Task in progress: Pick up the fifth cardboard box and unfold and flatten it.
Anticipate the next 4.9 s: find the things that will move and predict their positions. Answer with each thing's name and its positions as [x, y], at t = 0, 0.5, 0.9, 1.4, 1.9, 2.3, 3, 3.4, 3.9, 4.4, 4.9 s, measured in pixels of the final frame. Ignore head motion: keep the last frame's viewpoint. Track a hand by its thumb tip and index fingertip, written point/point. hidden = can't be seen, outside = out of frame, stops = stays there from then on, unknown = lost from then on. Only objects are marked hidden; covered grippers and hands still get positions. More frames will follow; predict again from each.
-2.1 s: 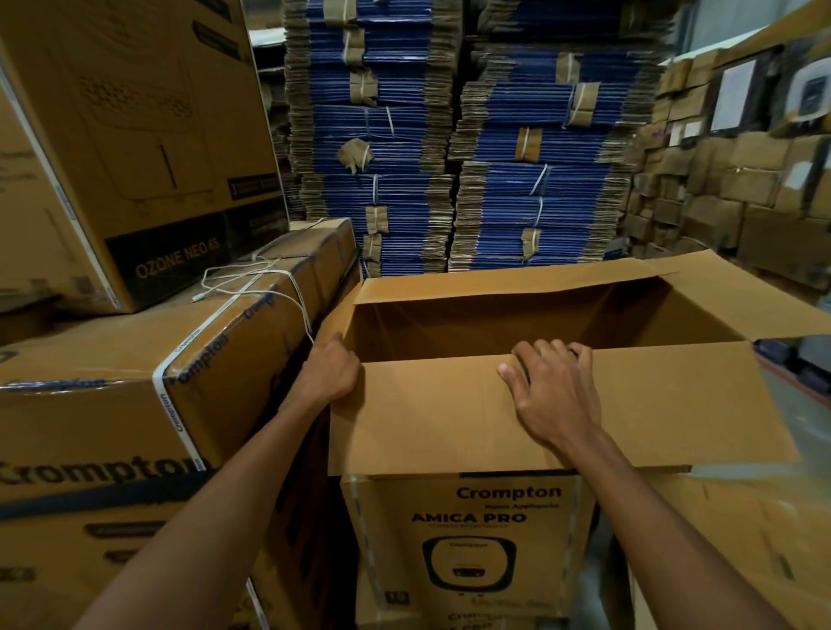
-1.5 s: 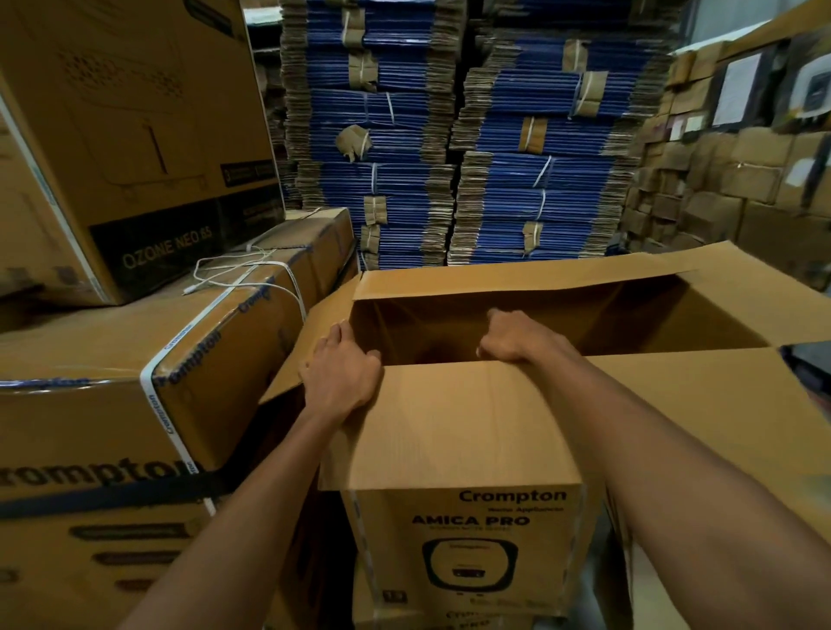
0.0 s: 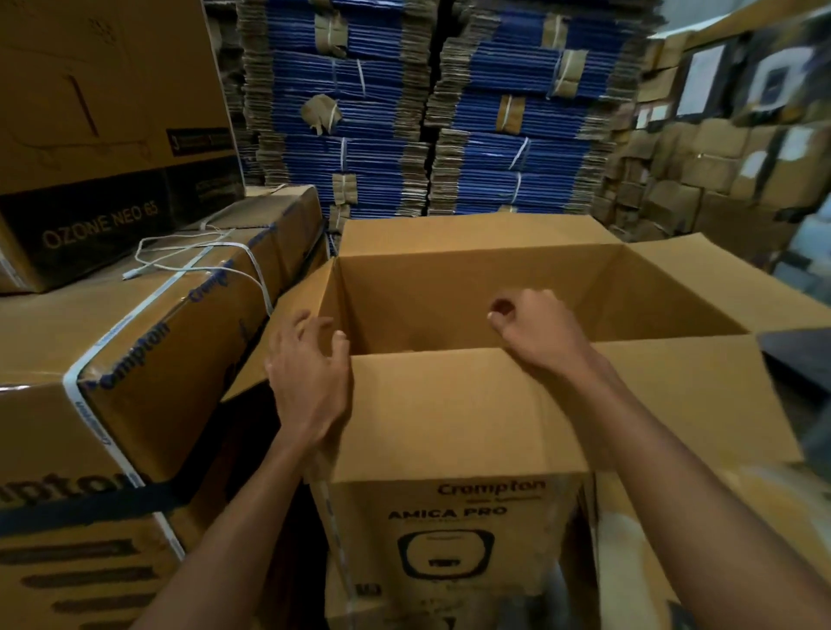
brown Crompton ceiling fan cardboard box: [513, 338] [502, 344] [503, 354] [499, 342] [522, 291] [516, 396] [503, 340] [488, 327] [503, 361] [501, 334] [496, 331]
left hand: [339, 330]/[327, 317] [317, 449]/[328, 431] [380, 461]/[360, 435] [396, 460]/[343, 436] [365, 341]/[322, 330] [355, 351]/[308, 338] [346, 322]/[314, 306] [350, 335]/[314, 273] [350, 321]/[306, 286] [385, 199]/[353, 144] [414, 240]/[367, 200]
right hand: [489, 313]/[488, 313] [774, 412]/[777, 387] [689, 429]/[688, 408] [650, 433]/[683, 400] [699, 328]/[732, 309] [686, 322]/[703, 320] [660, 311]/[677, 286] [568, 311]/[574, 295] [476, 403]/[484, 403] [481, 405]/[488, 401] [474, 387]/[487, 386]

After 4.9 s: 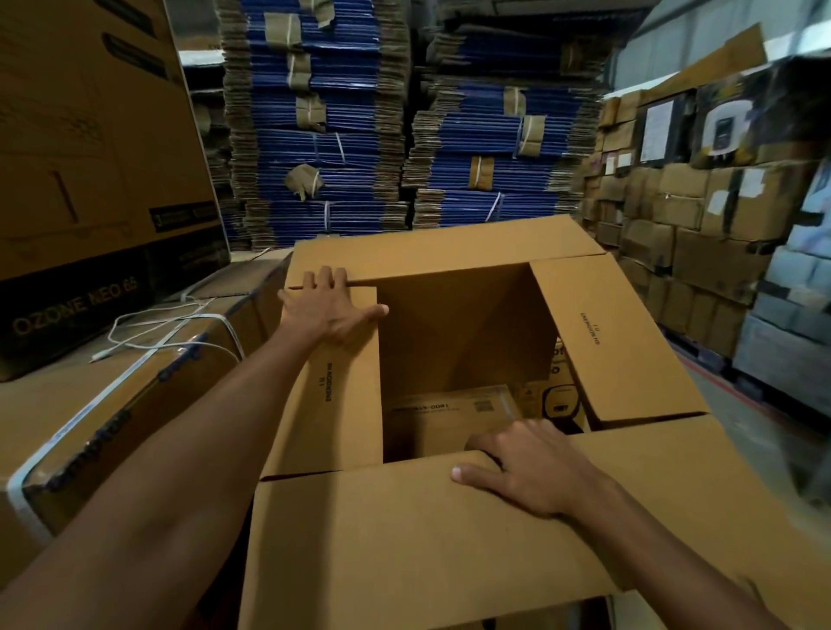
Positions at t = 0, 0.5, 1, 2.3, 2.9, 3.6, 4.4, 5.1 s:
brown Crompton ceiling fan cardboard box: [474, 396] [473, 393] [471, 390] [485, 376] [489, 361] [448, 421] [429, 346] [415, 431]
left hand: [388, 307]/[342, 268] [342, 320]/[323, 289] [218, 414]/[193, 377] [265, 387]/[268, 417] [313, 387]/[321, 397] [470, 494]/[464, 424] [431, 372]/[417, 350] [382, 495]/[368, 482]
right hand: [449, 464]/[468, 456] [451, 464]/[471, 456] [455, 461]/[464, 437] [479, 575]/[472, 584] [524, 440]/[521, 441] [487, 287]/[470, 302] [557, 442]/[535, 444] [548, 441]/[543, 442]

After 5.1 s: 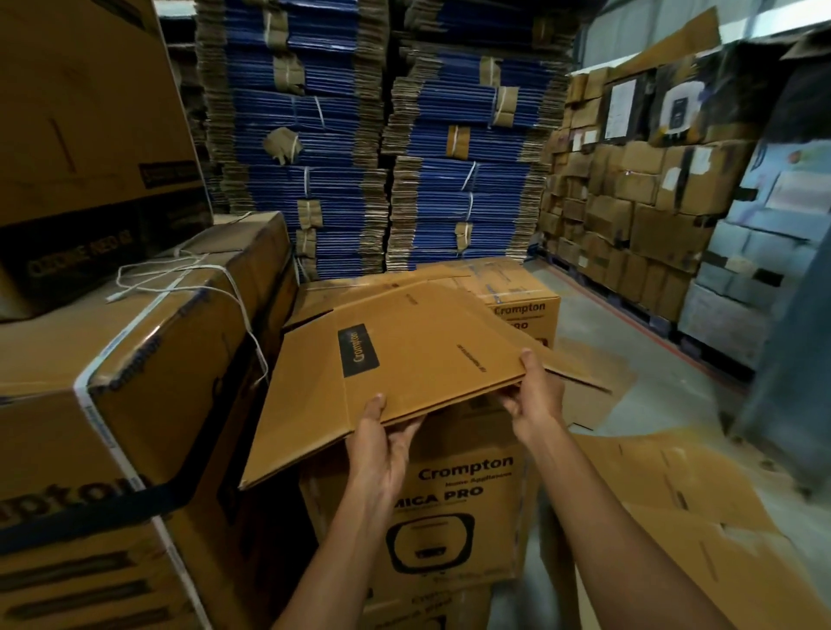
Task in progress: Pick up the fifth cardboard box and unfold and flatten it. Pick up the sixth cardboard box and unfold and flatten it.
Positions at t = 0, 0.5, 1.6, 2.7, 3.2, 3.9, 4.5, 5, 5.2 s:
brown Crompton ceiling fan cardboard box: [409, 357] [445, 353] [776, 391] [722, 605] [707, 563] stops
left hand: [388, 398]/[374, 394] [388, 416]/[381, 401] [803, 470]/[798, 451] outside outside outside outside outside outside
right hand: [520, 353]/[516, 357] [556, 359]/[548, 374] outside outside outside outside outside outside outside

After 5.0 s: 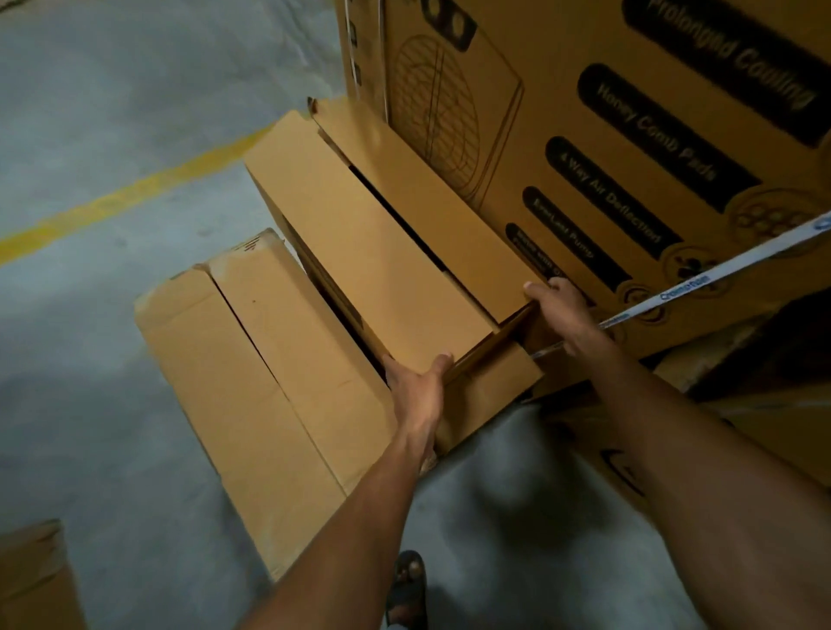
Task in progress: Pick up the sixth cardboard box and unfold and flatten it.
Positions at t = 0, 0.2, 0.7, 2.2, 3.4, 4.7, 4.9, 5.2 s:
brown Crompton ceiling fan cardboard box: [396, 247] [388, 244] [431, 263] hidden hidden hidden hidden hidden
left hand: [447, 350]/[382, 353] [449, 350]/[381, 349] [416, 348]/[323, 333] unknown
right hand: [526, 281]/[551, 276] [514, 275]/[543, 272] [585, 263]/[630, 258] unknown

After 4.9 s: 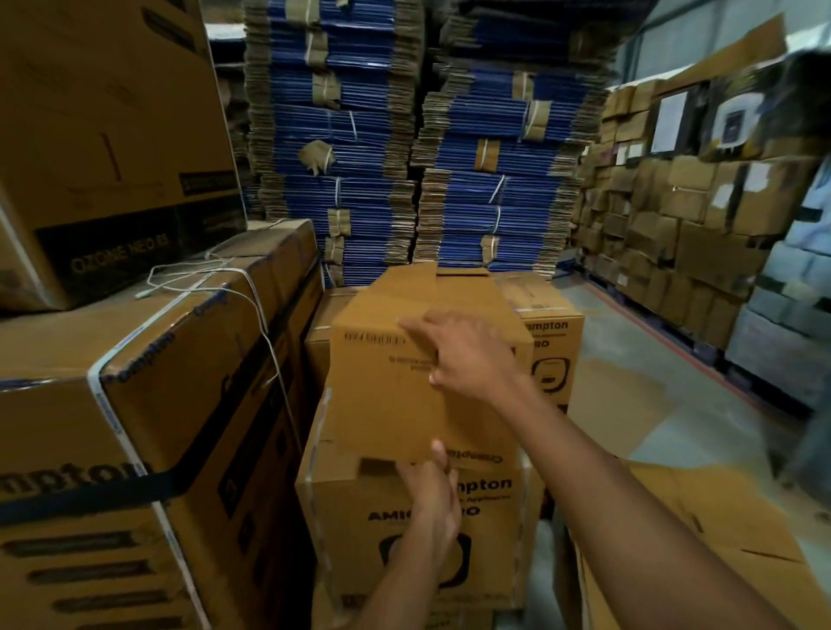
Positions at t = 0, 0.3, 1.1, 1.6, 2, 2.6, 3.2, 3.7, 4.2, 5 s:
brown Crompton ceiling fan cardboard box: [428, 357] [443, 369] [441, 368] [453, 371] [445, 372] [448, 343] [434, 357] [438, 349] [443, 359] [499, 351]
left hand: [446, 451]/[421, 437] [449, 485]/[452, 481] [448, 375]/[439, 354] [468, 383]/[464, 356] [477, 337]/[467, 314] [482, 389]/[490, 381] [403, 382]/[406, 375] [371, 328]/[365, 283] [343, 346]/[331, 337] [404, 347]/[401, 329]
right hand: [427, 362]/[398, 310] [439, 429]/[418, 377] [447, 368]/[439, 348] [468, 333]/[461, 328] [515, 291]/[500, 284] [468, 357]/[467, 361] [413, 427]/[411, 377] [448, 442]/[439, 376] [520, 428]/[483, 371] [581, 400]/[553, 373]

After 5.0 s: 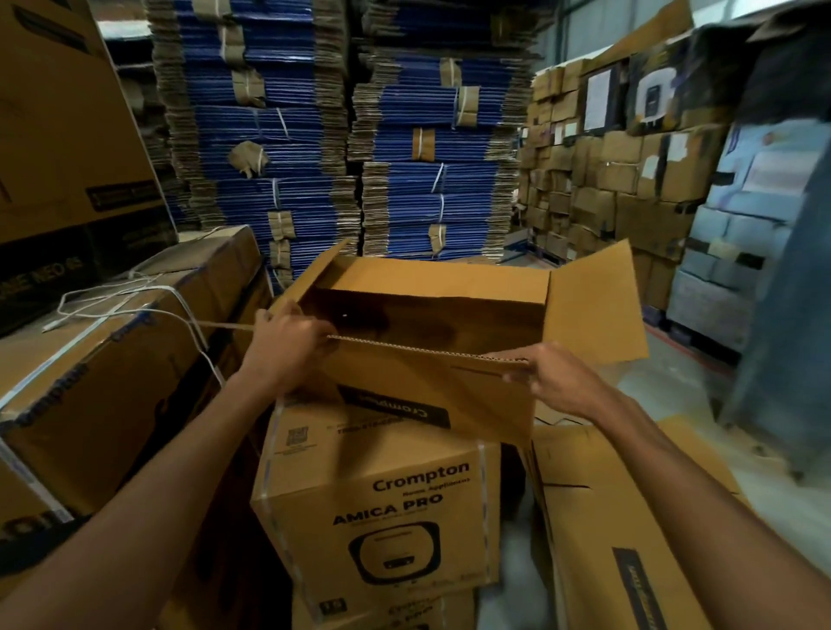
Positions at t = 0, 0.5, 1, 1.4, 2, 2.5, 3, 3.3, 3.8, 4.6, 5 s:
brown Crompton ceiling fan cardboard box: [435, 340] [435, 336] [422, 340] [421, 343] [415, 349] [388, 350] [404, 331] [392, 331] [411, 330] [397, 241] [401, 338]
left hand: [340, 348]/[336, 331] [453, 356]/[437, 342] [309, 344]/[282, 358] [302, 380]/[250, 362] [306, 401]/[255, 376] [308, 411]/[265, 402] [300, 368]/[267, 388] [243, 315]/[257, 335] [264, 393]/[241, 373] [257, 327]/[243, 324] [223, 291]/[202, 270]
right hand: [515, 378]/[487, 355] [463, 358]/[459, 342] [456, 356]/[431, 339] [417, 359]/[428, 374] [393, 285]/[395, 262] [397, 274]/[386, 221] [425, 291]/[415, 270] [507, 289]/[505, 273] [541, 378]/[562, 354] [540, 297]/[562, 268] [541, 267]/[568, 230]

